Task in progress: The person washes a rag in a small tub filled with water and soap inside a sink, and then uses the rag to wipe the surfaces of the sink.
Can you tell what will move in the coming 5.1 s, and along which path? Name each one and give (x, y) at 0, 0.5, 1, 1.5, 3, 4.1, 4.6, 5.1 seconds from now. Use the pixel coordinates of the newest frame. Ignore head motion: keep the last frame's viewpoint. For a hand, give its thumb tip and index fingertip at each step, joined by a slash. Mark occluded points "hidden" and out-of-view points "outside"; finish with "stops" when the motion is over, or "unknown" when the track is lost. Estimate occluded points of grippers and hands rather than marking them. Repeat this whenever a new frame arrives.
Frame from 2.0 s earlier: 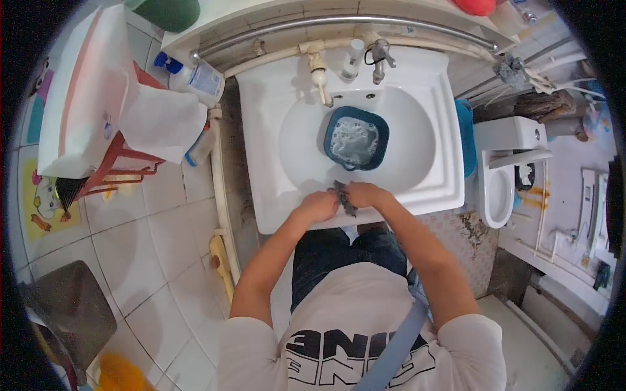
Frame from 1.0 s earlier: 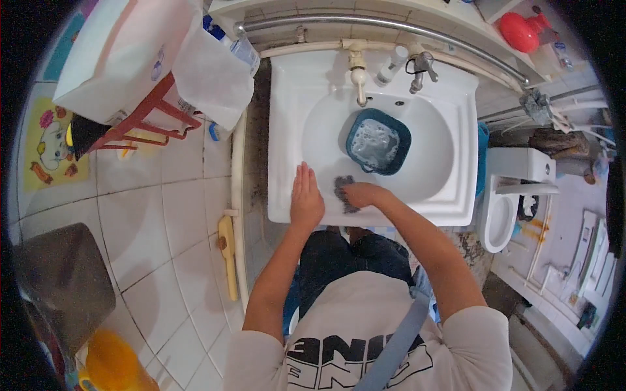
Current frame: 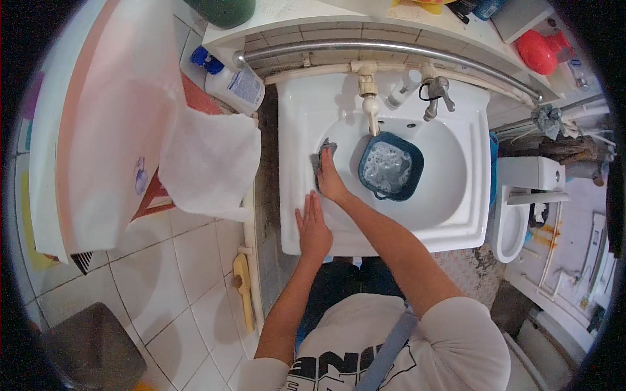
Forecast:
small gray rag: (324, 156) (327, 158) (324, 173) (313, 198) (329, 190) (320, 191) (319, 177) (314, 166)
left hand: (321, 222)/(314, 195) (324, 226)/(318, 201) (313, 202)/(308, 183) (306, 217)/(302, 198) (308, 230)/(306, 210) (320, 199)/(321, 184) (313, 179)/(313, 177) (321, 173)/(319, 165)
right hand: (317, 172)/(322, 150) (320, 171)/(326, 151) (313, 191)/(320, 173) (311, 224)/(311, 201) (320, 208)/(325, 189) (337, 228)/(334, 221) (331, 279)/(335, 249) (327, 273)/(333, 243)

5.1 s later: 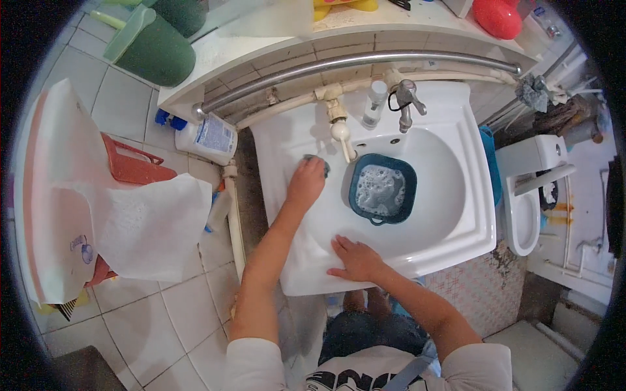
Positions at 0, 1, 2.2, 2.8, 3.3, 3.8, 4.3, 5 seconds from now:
small gray rag: (318, 164) (325, 189) (304, 153) (319, 166) (334, 179) (337, 186) (323, 182) (331, 180)
left hand: (325, 171)/(323, 164) (321, 188)/(320, 185) (300, 168)/(302, 161) (318, 174)/(318, 173) (328, 184)/(328, 178) (336, 193)/(335, 190) (318, 184)/(318, 179) (337, 197)/(340, 184)
right hand: (330, 272)/(336, 242) (395, 230)/(394, 228) (386, 230)/(390, 226) (389, 230)/(388, 221) (385, 230)/(386, 222) (381, 229)/(387, 224) (384, 230)/(386, 221) (386, 225)/(384, 221)

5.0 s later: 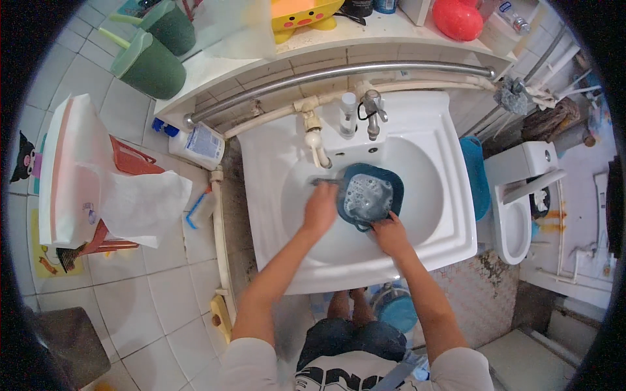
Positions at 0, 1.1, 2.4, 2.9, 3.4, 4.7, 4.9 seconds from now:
small gray rag: (326, 185) (345, 166) (326, 171) (348, 160) (359, 159) (357, 162) (363, 160)
small square dark teal tub: (370, 195) (373, 196) (370, 195) (369, 205) (370, 206) (365, 206) (373, 208)
left hand: (331, 200)/(334, 188) (330, 159)/(331, 158) (327, 172)/(321, 169) (354, 164)/(346, 163) (364, 163)/(356, 162) (361, 163)/(349, 162) (359, 160)/(350, 161)
right hand: (376, 229)/(375, 226) (373, 235)/(376, 227) (371, 234)/(373, 227) (374, 242)/(378, 242) (371, 241)/(375, 242) (369, 243)/(370, 243) (382, 243)/(380, 243)

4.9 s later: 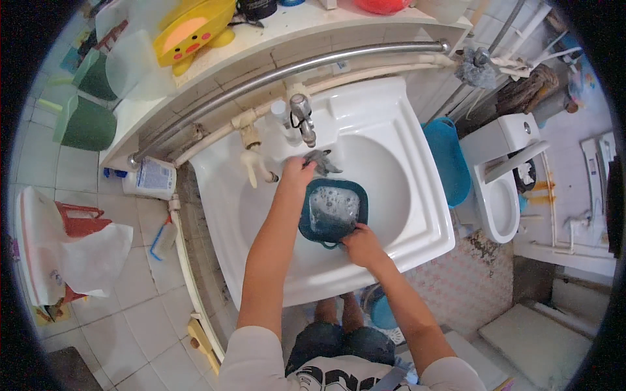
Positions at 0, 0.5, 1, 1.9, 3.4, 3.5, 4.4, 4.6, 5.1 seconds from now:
small gray rag: (319, 161) (301, 172) (314, 169) (285, 177) (324, 212) (322, 215) (354, 165) (349, 194) (364, 187)
small square dark teal tub: (334, 211) (329, 212) (332, 213) (330, 211) (317, 214) (316, 217) (309, 226) stops
left hand: (314, 163)/(306, 165) (303, 168)/(299, 167) (320, 173)/(314, 171) (297, 182)/(288, 178) (293, 233)/(286, 216) (291, 234)/(284, 218) (277, 239)/(274, 218) (277, 239)/(273, 219) (283, 243)/(277, 230)
right hand: (348, 246)/(347, 246) (344, 246)/(342, 247) (347, 247)/(341, 244) (345, 246)/(340, 244) (327, 227)/(323, 224) (327, 228)/(324, 224) (358, 179)/(355, 165) (353, 201)/(350, 190) (370, 203)/(370, 193)

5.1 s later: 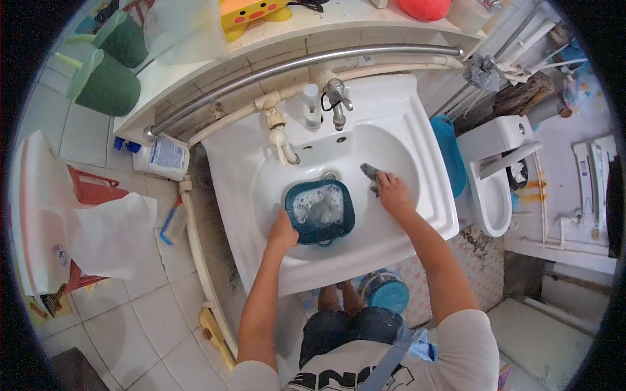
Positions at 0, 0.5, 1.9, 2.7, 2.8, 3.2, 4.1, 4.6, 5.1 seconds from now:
small gray rag: (373, 177) (358, 212) (325, 194) (298, 184) (307, 171) (332, 158) (336, 159) (318, 162) (317, 163)
small square dark teal tub: (319, 211) (316, 211) (341, 195) (355, 196) (356, 196) stops
left hand: (294, 229)/(287, 216) (293, 229)/(288, 217) (323, 191)/(334, 194) (305, 190)/(295, 176) (309, 179)/(305, 168) (330, 172)/(337, 165) (325, 173)/(333, 163) (317, 175)/(330, 165) (320, 177)/(330, 166)
right hand: (378, 193)/(377, 183) (369, 216)/(368, 208) (331, 212)/(327, 197) (393, 198)/(392, 191) (396, 200)/(395, 187) (392, 211)/(397, 187) stops

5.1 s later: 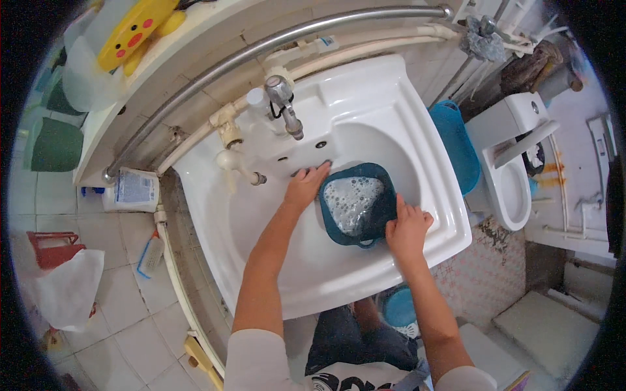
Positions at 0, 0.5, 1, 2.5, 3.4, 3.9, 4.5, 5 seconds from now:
small gray rag: (309, 169) (303, 173) (295, 178) (270, 184) (283, 185) (291, 180) stops
left hand: (314, 185)/(324, 171) (309, 186)/(320, 172) (304, 188)/(313, 174) (277, 197)/(281, 181) (282, 197)/(278, 193) (288, 178)/(286, 182) (290, 177)/(290, 176) (301, 180)/(298, 179)

